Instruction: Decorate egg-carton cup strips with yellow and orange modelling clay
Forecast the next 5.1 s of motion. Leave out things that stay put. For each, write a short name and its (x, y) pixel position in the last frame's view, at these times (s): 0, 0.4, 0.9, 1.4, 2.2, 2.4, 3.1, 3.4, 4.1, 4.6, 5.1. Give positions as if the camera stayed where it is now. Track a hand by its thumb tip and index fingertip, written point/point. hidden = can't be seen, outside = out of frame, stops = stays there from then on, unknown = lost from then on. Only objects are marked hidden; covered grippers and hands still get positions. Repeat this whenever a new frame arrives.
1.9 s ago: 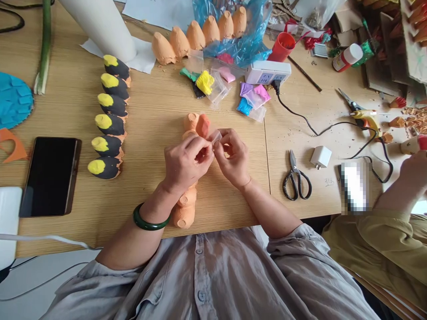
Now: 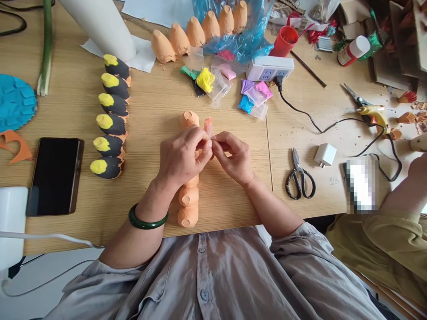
small clear bag of orange clay: (208, 128) (210, 127) (205, 130) (210, 129) (208, 140) (210, 135) (201, 140) (198, 143) (194, 145) (193, 146) (188, 145)
left hand: (210, 140)/(202, 149) (204, 142)/(199, 151) (208, 142)/(198, 153) (209, 139)/(201, 145) (203, 144)/(211, 129) (211, 140)/(207, 118) (194, 115)/(197, 130) (183, 114)/(192, 130) (175, 116)/(187, 134) (178, 113)/(190, 135) (173, 112)/(185, 132)
right hand: (209, 144)/(208, 146) (210, 145)/(210, 152) (219, 136)/(220, 143) (219, 136)/(211, 133) (219, 125)/(221, 130) (223, 122)/(224, 127) (211, 141)/(197, 139) (203, 146)/(197, 146) (188, 160)/(185, 144) (185, 157)/(191, 155) (183, 163)/(192, 162)

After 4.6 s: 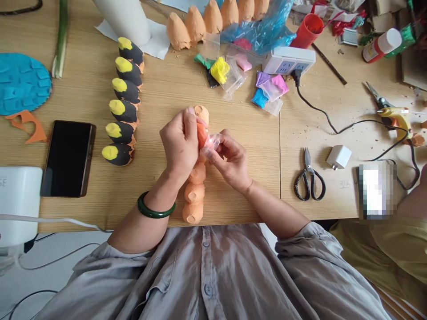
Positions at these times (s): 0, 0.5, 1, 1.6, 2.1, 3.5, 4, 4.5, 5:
small clear bag of orange clay: (206, 138) (200, 137) (194, 133) (190, 128) (189, 127) (194, 131) stops
small piece of orange clay: hidden hidden (212, 145) (225, 131) (223, 133) (231, 151) (228, 156) (227, 148) (226, 141)
left hand: (193, 103)/(202, 127) (188, 101)/(197, 123) (176, 99)/(189, 119) (169, 93)/(184, 116) (167, 90)/(183, 117) (171, 90)/(190, 118) (166, 92)/(188, 118) (164, 95)/(187, 118) (167, 99)/(190, 118)
right hand: (197, 149)/(202, 148) (195, 154)/(202, 154) (204, 148)/(206, 149) (230, 119)/(219, 133) (226, 122)/(224, 124) (210, 143)/(205, 137) (213, 150)/(198, 140) (218, 146)/(203, 136) (217, 142)/(206, 144)

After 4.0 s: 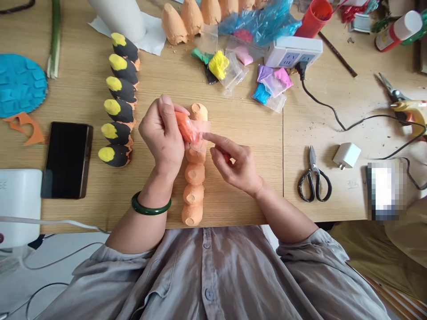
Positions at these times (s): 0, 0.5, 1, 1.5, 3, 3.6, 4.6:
small clear bag of orange clay: (189, 129) (188, 129) (191, 130) (186, 128) (188, 129) (200, 129) (207, 139)
small piece of orange clay: (227, 156) (226, 148) (225, 140) (224, 133) hidden hidden hidden
left hand: (159, 89)/(184, 117) (158, 93)/(184, 117) (162, 97)/(186, 117) (154, 97)/(179, 116) (157, 84)/(181, 116) (183, 96)/(194, 120) (194, 100)/(200, 120)
right hand: (211, 150)/(195, 140) (216, 146)/(200, 136) (215, 142)/(204, 144) (223, 129)/(220, 121) (217, 124)/(217, 134) (207, 130)/(216, 146) (222, 117)/(229, 145)

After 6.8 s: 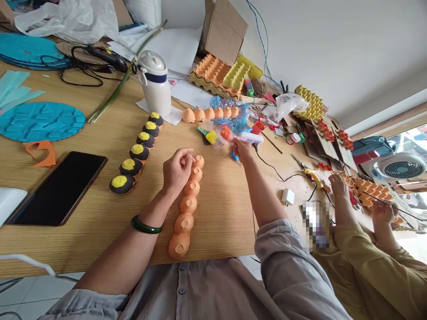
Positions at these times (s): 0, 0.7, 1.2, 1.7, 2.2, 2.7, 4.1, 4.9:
small piece of orange clay: hidden hidden (224, 163) (220, 167) (215, 170) (216, 175) stops
plain orange egg-carton cup strip: (191, 196) (191, 196) (191, 196) (190, 193) (197, 176) (199, 171) stops
left hand: (190, 156)/(193, 151) (190, 158)/(193, 155) (191, 154)/(189, 153) (194, 179)/(196, 163) (204, 158)/(205, 151) (216, 175)/(219, 175) (217, 176)/(219, 171) (219, 177)/(220, 175)
right hand: (226, 133)/(236, 142) (229, 152)/(235, 150) (221, 161)/(225, 159) (214, 169)/(211, 172) (215, 170)/(212, 171) (219, 168)/(211, 184) (217, 170)/(212, 182) (218, 173)/(207, 184)

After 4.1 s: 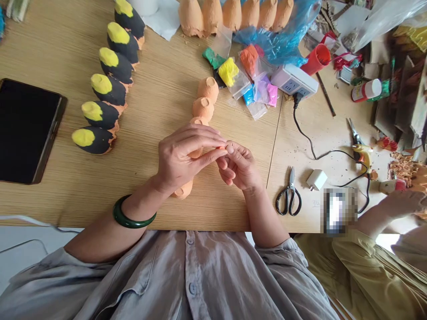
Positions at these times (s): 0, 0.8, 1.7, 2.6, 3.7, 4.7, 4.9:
left hand: (227, 150)/(232, 144) (230, 153)/(231, 150) (227, 151)/(233, 144) (227, 153)/(231, 146) (219, 144)/(232, 137) (225, 150)/(233, 134) (223, 145)/(231, 145)
right hand: (227, 142)/(220, 155) (229, 146)/(212, 157) (227, 140)/(210, 154) (227, 145)/(220, 157) (223, 143)/(225, 143) (228, 138)/(228, 147) (229, 138)/(227, 149)

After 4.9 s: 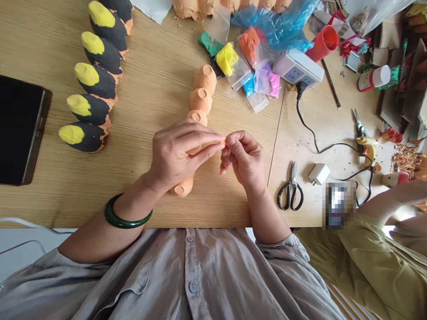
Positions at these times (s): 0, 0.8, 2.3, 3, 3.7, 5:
small piece of orange clay: (223, 141) (219, 140) (222, 142) (221, 141) (218, 135) (219, 141)
left hand: (222, 140)/(231, 140) (227, 150)/(228, 126) (220, 142)/(227, 139) (223, 143)/(227, 136) (210, 133)/(220, 128) (223, 145)/(233, 128)
right hand: (229, 132)/(227, 144) (225, 135)/(220, 144) (228, 131)/(214, 151) (228, 130)/(215, 151) (227, 131)/(219, 138) (224, 134)/(222, 143)

